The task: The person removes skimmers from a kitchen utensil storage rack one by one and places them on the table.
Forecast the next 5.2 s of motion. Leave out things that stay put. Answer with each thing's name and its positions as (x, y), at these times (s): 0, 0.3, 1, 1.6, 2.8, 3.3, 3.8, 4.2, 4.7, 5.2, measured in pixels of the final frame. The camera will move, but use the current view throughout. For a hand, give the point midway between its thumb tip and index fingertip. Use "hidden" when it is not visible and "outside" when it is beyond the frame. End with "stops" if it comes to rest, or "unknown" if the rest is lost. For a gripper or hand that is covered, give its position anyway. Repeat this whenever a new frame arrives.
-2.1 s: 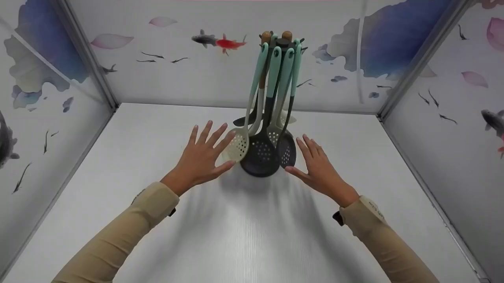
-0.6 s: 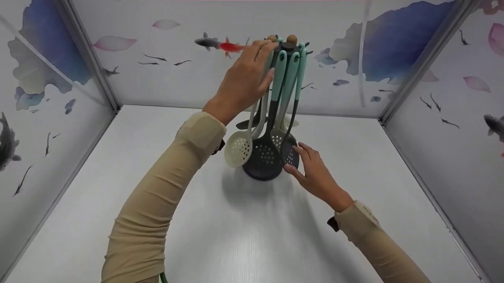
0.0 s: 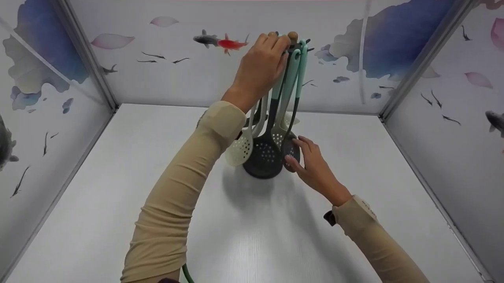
black skimmer with mint handle: (290, 128) (290, 129) (289, 121) (294, 124) (290, 122) (295, 121) (305, 141) (304, 157) (296, 169) (292, 171)
right hand: (294, 150) (294, 139) (290, 127) (295, 131) (295, 129) (301, 132) (310, 147) (311, 161) (306, 172) (305, 174)

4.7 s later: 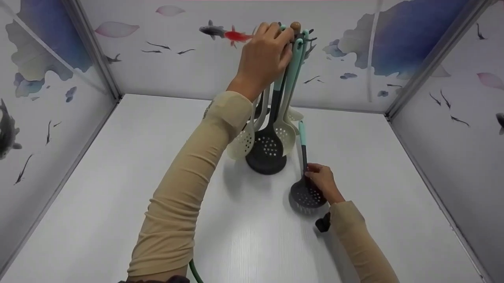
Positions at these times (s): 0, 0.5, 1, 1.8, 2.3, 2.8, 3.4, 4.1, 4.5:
black skimmer with mint handle: (305, 167) (301, 168) (305, 180) stops
cream skimmer with mint handle: (282, 112) (282, 112) (282, 112) (282, 112) (281, 112) (289, 114) (297, 121) (300, 122) (304, 122)
right hand: (310, 169) (309, 171) (311, 164) (296, 125) (287, 118) (290, 123) (297, 126) (300, 126) (305, 127)

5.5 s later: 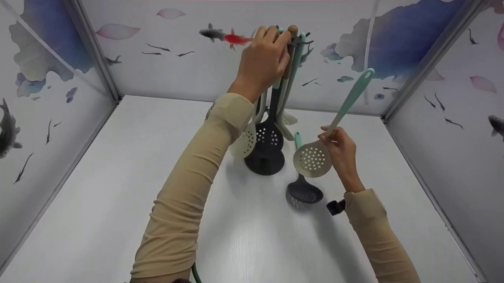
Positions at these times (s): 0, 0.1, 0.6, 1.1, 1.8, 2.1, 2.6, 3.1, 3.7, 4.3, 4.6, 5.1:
cream skimmer with mint handle: (332, 128) (335, 130) (337, 157) (331, 170) (327, 170) (326, 170) (327, 174) stops
black skimmer with mint handle: (273, 110) (273, 110) (273, 110) (273, 110) (273, 110) (273, 110) (273, 110) (273, 110) (274, 116) (277, 117) (280, 117) (284, 118)
right hand: (324, 134) (328, 135) (338, 155) (333, 168) (331, 172) (327, 172) (315, 150) (281, 121) (276, 119) (278, 122) (281, 121) (284, 122)

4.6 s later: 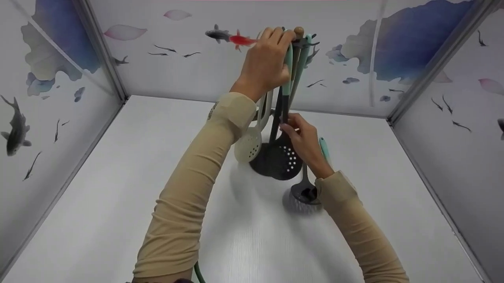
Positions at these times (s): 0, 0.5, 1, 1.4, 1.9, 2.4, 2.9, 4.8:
black skimmer with mint handle: (285, 119) (289, 120) (291, 121) (310, 127) (340, 143) (363, 160) (368, 172) (359, 175)
right hand: (285, 122) (289, 123) (292, 125) (311, 131) (343, 142) (368, 161) (372, 171) (352, 174)

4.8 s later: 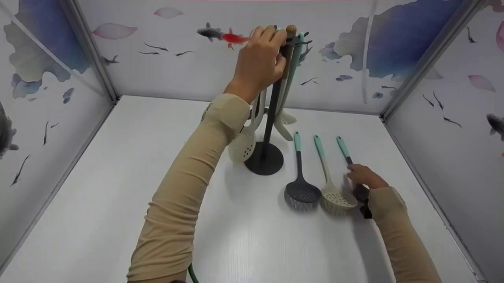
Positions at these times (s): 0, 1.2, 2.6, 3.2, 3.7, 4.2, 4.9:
cream flat skimmer with mint handle: (280, 109) (281, 108) (291, 115) (318, 133) (356, 154) (385, 170) (390, 175)
right hand: (346, 171) (287, 115) (291, 120) (320, 136) (359, 159) (388, 174) (393, 180)

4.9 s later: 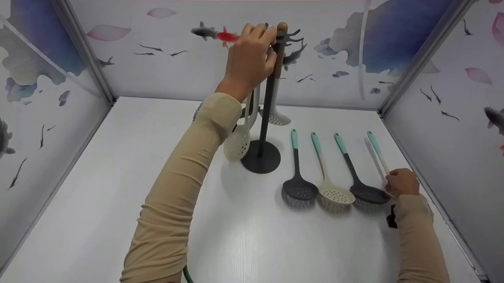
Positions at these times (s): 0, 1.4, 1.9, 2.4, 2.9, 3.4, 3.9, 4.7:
left hand: (276, 46) (274, 46) (274, 47) (274, 46) (277, 48) (284, 60) (263, 69) (260, 109)
right hand: (391, 175) (382, 166) (332, 108) (288, 36) (282, 42) (292, 44) (287, 39) (289, 38)

